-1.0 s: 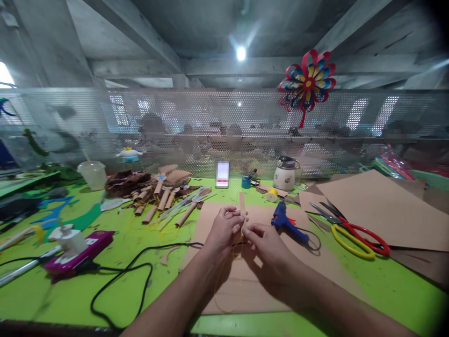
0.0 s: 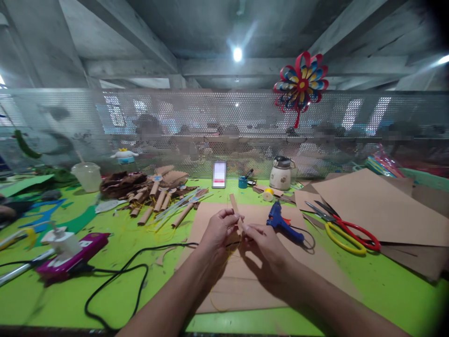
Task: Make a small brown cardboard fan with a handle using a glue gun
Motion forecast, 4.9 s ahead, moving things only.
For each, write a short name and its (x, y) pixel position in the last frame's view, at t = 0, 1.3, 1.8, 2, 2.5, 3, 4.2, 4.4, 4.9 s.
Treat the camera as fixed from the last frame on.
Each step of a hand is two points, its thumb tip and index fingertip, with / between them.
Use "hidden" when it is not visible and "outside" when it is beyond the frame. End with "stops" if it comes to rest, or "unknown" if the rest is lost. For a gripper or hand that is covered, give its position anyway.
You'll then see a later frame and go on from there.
pleated brown cardboard fan: (236, 213) (238, 217) (238, 215) (238, 217) (230, 218) (229, 214) (226, 215) (236, 214) (244, 209)
thin yellow string: (230, 257) (234, 255) (234, 256) (234, 256) (224, 256) (232, 247) (224, 258) (231, 256) (240, 257)
left hand: (243, 218)/(238, 215) (243, 215)/(242, 213) (241, 210)/(241, 211) (239, 210)/(240, 213) (226, 205)/(231, 203) (225, 201)/(231, 198) (226, 201)/(227, 201) (237, 204)/(237, 204) (250, 218)/(249, 207)

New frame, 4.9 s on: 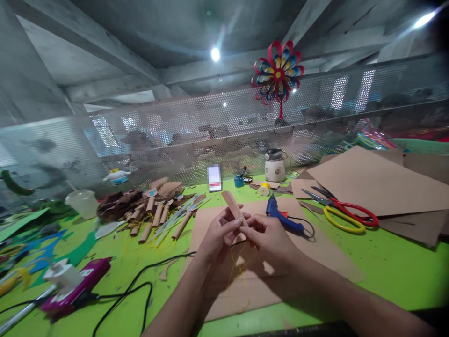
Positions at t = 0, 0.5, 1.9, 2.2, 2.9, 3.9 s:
thin yellow string: (236, 260) (237, 261) (231, 255) (232, 254) (237, 265) (239, 271)
left hand: (242, 220)/(241, 208) (243, 220)/(239, 204) (235, 215)/(232, 209) (235, 214)/(233, 208) (246, 220)/(238, 212) (245, 219)/(241, 222)
right hand: (240, 227)/(243, 234) (237, 233)/(240, 234) (247, 223)/(243, 223) (246, 224)/(243, 225) (241, 226)/(241, 235) (242, 230)/(244, 246)

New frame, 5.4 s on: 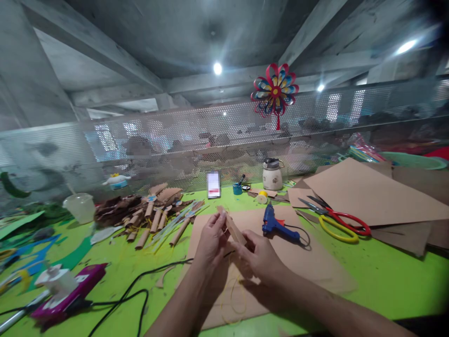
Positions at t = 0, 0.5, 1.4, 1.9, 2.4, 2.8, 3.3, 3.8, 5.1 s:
pleated brown cardboard fan: (235, 229) (223, 230) (221, 226) (219, 226) (227, 230) (228, 231) (209, 227) (213, 231) (204, 230)
thin yellow string: (237, 286) (233, 266) (245, 274) (243, 269) (238, 275) (240, 281) (223, 262) (228, 274) (226, 261)
left hand: (226, 214)/(225, 214) (220, 212)/(228, 213) (213, 211)/(221, 211) (211, 210)/(227, 215) (222, 216)/(231, 217) (231, 216)/(233, 222) (209, 212)/(213, 213) (212, 215)/(212, 222) (208, 216)/(205, 227)
right hand: (234, 244)/(233, 243) (244, 239)/(242, 246) (238, 258)/(237, 267) (242, 236)/(246, 250) (238, 248)/(237, 257) (235, 254)/(234, 264) (232, 259)/(234, 273) (235, 259)/(233, 278) (230, 272)/(236, 292)

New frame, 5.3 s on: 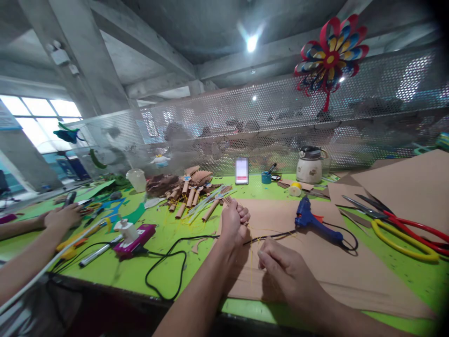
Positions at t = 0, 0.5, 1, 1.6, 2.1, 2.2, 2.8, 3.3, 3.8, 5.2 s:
pleated brown cardboard fan: (234, 210) (234, 203) (235, 195) (267, 208) (277, 215) (283, 220) (284, 222) (265, 203) (281, 210) (240, 199)
thin yellow string: (256, 243) (244, 253) (263, 249) (257, 263) (259, 274) (264, 275) (288, 280) (294, 279) (290, 280) (259, 230)
right hand: (261, 253)/(267, 275) (259, 307)/(271, 331) (339, 308)/(320, 293) (276, 195)/(268, 211) (303, 187)/(302, 192) (299, 191)/(303, 197) (342, 171)/(347, 175) (368, 168)/(362, 166) (303, 211)/(299, 219) (311, 181)/(311, 185)

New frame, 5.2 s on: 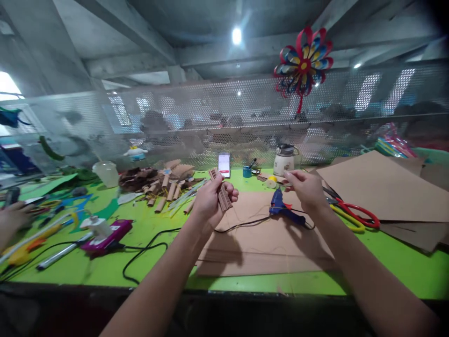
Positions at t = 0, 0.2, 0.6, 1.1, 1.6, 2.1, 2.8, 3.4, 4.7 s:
pleated brown cardboard fan: (221, 190) (214, 184) (206, 149) (174, 155) (201, 190) (194, 190) (207, 192) (216, 194) (244, 194)
thin yellow string: (237, 217) (234, 224) (236, 234) (238, 242) (261, 236) (257, 230) (241, 246) hidden (248, 240)
left hand: (224, 176)/(226, 182) (212, 172)/(215, 174) (205, 136)/(209, 138) (174, 147)/(178, 150) (201, 184)/(204, 184) (197, 185)/(198, 186) (207, 180)/(209, 187) (212, 183)/(218, 188) unknown
right hand: (281, 174)/(282, 178) (282, 174)/(278, 178) (231, 217)/(222, 219) (287, 232)/(282, 235) (324, 248)/(326, 253) (313, 237)/(323, 245) (230, 212)/(228, 201) (231, 209)/(227, 205) (263, 209)/(262, 209)

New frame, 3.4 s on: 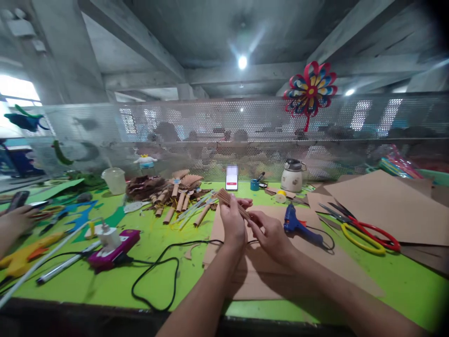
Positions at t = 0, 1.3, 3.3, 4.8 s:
pleated brown cardboard fan: (235, 206) (263, 207) (275, 247) (268, 248)
thin yellow string: hidden (270, 256) (314, 265) (307, 263)
right hand: (250, 222)/(245, 218) (284, 223)/(283, 224) (384, 239)/(375, 235) (341, 199)/(346, 205)

